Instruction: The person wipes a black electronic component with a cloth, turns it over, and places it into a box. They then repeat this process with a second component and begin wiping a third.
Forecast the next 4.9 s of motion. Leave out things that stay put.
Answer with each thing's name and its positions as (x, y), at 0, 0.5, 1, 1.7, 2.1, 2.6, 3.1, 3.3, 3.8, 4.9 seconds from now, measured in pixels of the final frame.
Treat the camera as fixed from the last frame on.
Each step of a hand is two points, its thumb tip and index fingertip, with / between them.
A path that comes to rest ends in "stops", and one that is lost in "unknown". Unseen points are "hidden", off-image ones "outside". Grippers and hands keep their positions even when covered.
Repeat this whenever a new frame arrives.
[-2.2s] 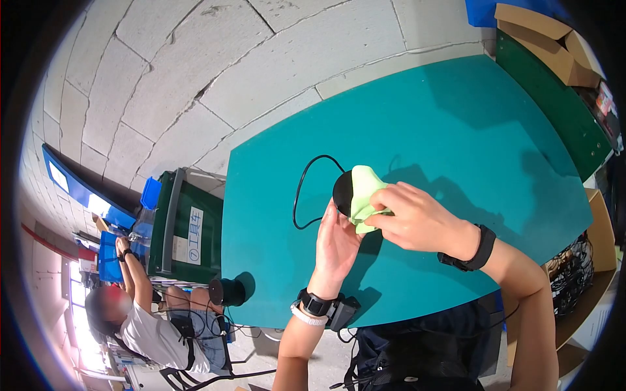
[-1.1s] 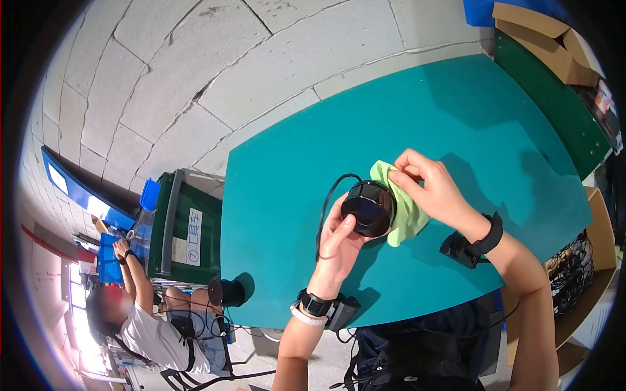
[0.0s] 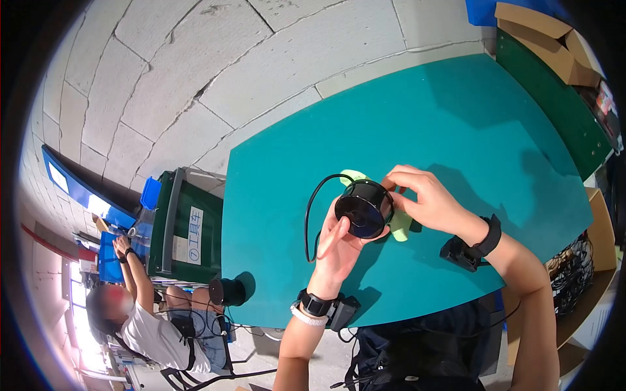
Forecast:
light green cloth: (399, 223) (391, 187) (401, 190) (404, 204) (406, 204) (403, 209) (405, 213) (391, 179) (388, 190) (471, 134)
round black component with cable: (365, 208) (356, 200) (359, 202) (376, 211) (381, 213) (365, 205) (368, 209) (367, 208) (385, 227) (289, 260)
left hand: (345, 215)/(355, 192) (343, 208)/(348, 187) (345, 210)/(345, 185) (365, 218)/(362, 188) (369, 220)/(364, 187) (349, 211)/(345, 180) (351, 214)/(348, 181) (350, 211)/(345, 181) (366, 216)/(378, 195) (264, 246)/(281, 238)
right hand: (392, 197)/(384, 191) (398, 174)/(390, 178) (401, 164)/(393, 164) (398, 188)/(394, 183) (396, 187)/(391, 185) (394, 184)/(382, 195) (395, 181)/(374, 190) (402, 170)/(379, 175) (385, 191)/(383, 198) (475, 110)/(468, 112)

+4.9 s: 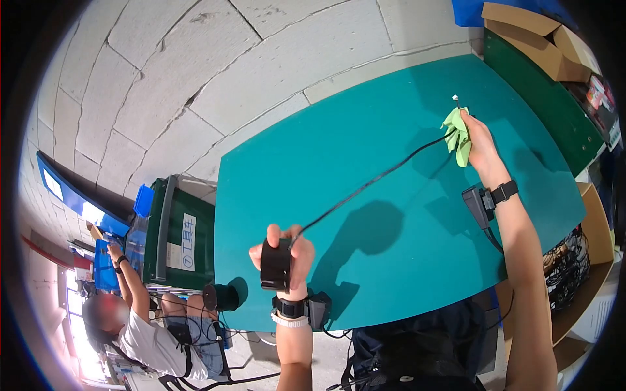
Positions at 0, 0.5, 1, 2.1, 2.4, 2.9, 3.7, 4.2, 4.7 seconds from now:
light green cloth: (457, 135) (461, 133) (456, 136) (430, 125) (449, 129) stops
round black component with cable: (277, 264) (275, 228) (299, 227) (326, 208) (359, 214) (383, 198) (368, 200) (368, 218) (349, 202)
left hand: (252, 251)/(268, 243) (261, 220)/(270, 203) (279, 215)/(292, 199) (315, 215)/(304, 187) (354, 223)/(332, 193) (248, 215)/(254, 197) (330, 211)/(338, 199) (347, 224)/(346, 219) (336, 219)/(332, 206)
right hand: (461, 111)/(454, 114) (462, 107)/(455, 109) (447, 109)/(445, 112) (438, 133)/(441, 124) (368, 225)/(364, 199) (381, 183)/(383, 187) (377, 188)/(369, 178) (372, 202)/(360, 191) (373, 206)/(362, 187)

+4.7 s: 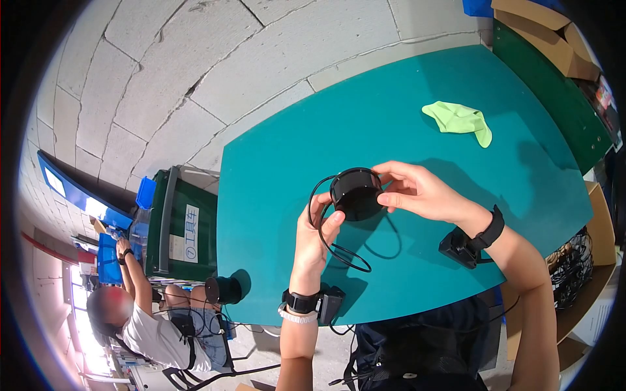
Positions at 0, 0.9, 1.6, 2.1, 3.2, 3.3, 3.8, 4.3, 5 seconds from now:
round black component with cable: (356, 194) (367, 201) (364, 201) (355, 191) (369, 211) (369, 211) (563, 137) (599, 244) hidden
left hand: (342, 212)/(338, 197) (349, 214)/(347, 196) (343, 212)/(345, 195) (343, 212)/(331, 186) (343, 211)/(346, 190) (347, 213)/(348, 191) (333, 217)/(339, 189) (315, 209)/(322, 191) (299, 232)/(299, 218)
right hand: (381, 198)/(370, 178) (380, 186)/(379, 182) (379, 188)/(376, 186) (382, 197)/(370, 169) (380, 226)/(362, 182) (379, 226)/(360, 187) (587, 150)/(582, 108) (601, 250)/(597, 246) (563, 236)/(563, 243)

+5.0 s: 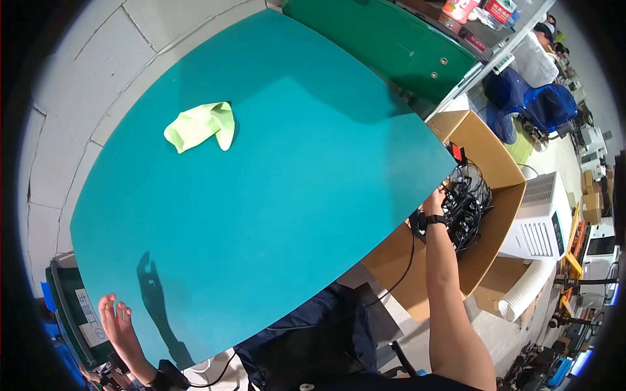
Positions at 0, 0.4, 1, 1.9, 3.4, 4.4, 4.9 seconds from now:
light green cloth: (201, 125) (201, 125) (201, 125) (201, 125) (132, 233) (118, 251) (120, 250)
round black component with cable: (118, 363) (118, 363) (118, 363) (118, 363) (101, 255) (108, 259) (110, 258)
left hand: (107, 312)/(106, 297) (113, 317)/(113, 307) (116, 319)/(117, 306) (116, 386)/outside (108, 262)/(90, 255) (113, 272)/(104, 246) (115, 272)/(106, 247)
right hand: (432, 179)/(436, 185) (417, 210)/(417, 212) (409, 207)/(405, 209) (222, 139)/(215, 134) (129, 236)/(120, 210) (123, 258)/(103, 235) (126, 257)/(105, 235)

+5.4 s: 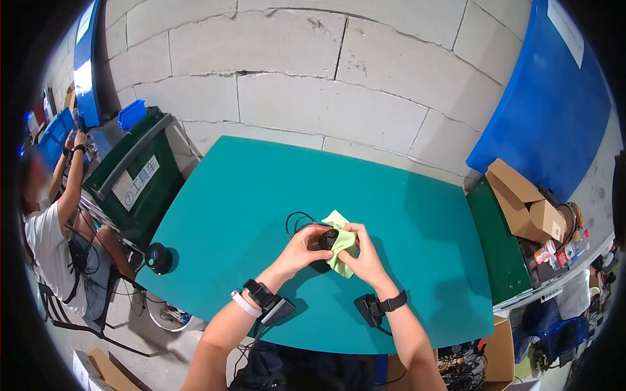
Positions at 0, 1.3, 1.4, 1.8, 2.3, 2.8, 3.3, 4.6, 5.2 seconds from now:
light green cloth: (341, 242) (345, 239) (348, 241) (345, 244) (346, 242) (349, 241) (351, 238) (344, 233) (362, 240)
round black component with cable: (328, 240) (324, 240) (326, 239) (324, 237) (326, 234) (331, 237) (331, 236) (329, 227) (338, 241)
left hand: (333, 255)/(331, 232) (331, 254)/(331, 231) (330, 252)/(330, 229) (328, 251)/(328, 229) (327, 246)/(321, 224) (330, 240)/(331, 225) (328, 237)/(330, 223) (312, 223)/(327, 220) (327, 242)/(334, 223)
right hand: (341, 251)/(345, 230) (353, 234)/(351, 227) (356, 233)/(355, 226) (351, 237)/(354, 226) (345, 240)/(350, 226) (350, 236)/(350, 224) (351, 234)/(354, 222) (343, 248)/(352, 211) (358, 241)/(356, 226)

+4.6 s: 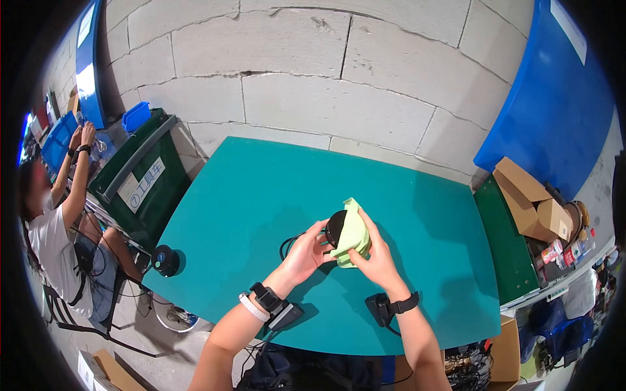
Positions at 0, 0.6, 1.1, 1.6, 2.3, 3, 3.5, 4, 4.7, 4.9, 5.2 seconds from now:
light green cloth: (352, 235) (371, 241) (359, 241) (367, 250) (365, 252) (365, 252) (371, 247) (369, 246) (361, 244) (360, 246) (373, 237)
round black component with cable: (337, 229) (346, 243) (335, 245) (341, 248) (340, 251) (339, 250) (349, 234) stops
left hand: (320, 225)/(336, 221) (336, 244)/(343, 225) (343, 253)/(343, 232) (345, 257)/(347, 234) (347, 260)/(349, 240) (347, 256)/(341, 237) (337, 238)/(334, 227) (338, 239)/(337, 233) (342, 242)/(349, 236) (343, 242)/(348, 235) (340, 241)/(340, 229)
right hand: (352, 250)/(361, 212) (367, 242)/(365, 227) (364, 249)/(356, 231) (366, 250)/(363, 238) (365, 252)/(362, 242) (365, 253)/(361, 241) (363, 245)/(364, 236) (363, 244)/(364, 225) (347, 252)/(367, 211) (349, 250)/(365, 212) (362, 238)/(364, 219)

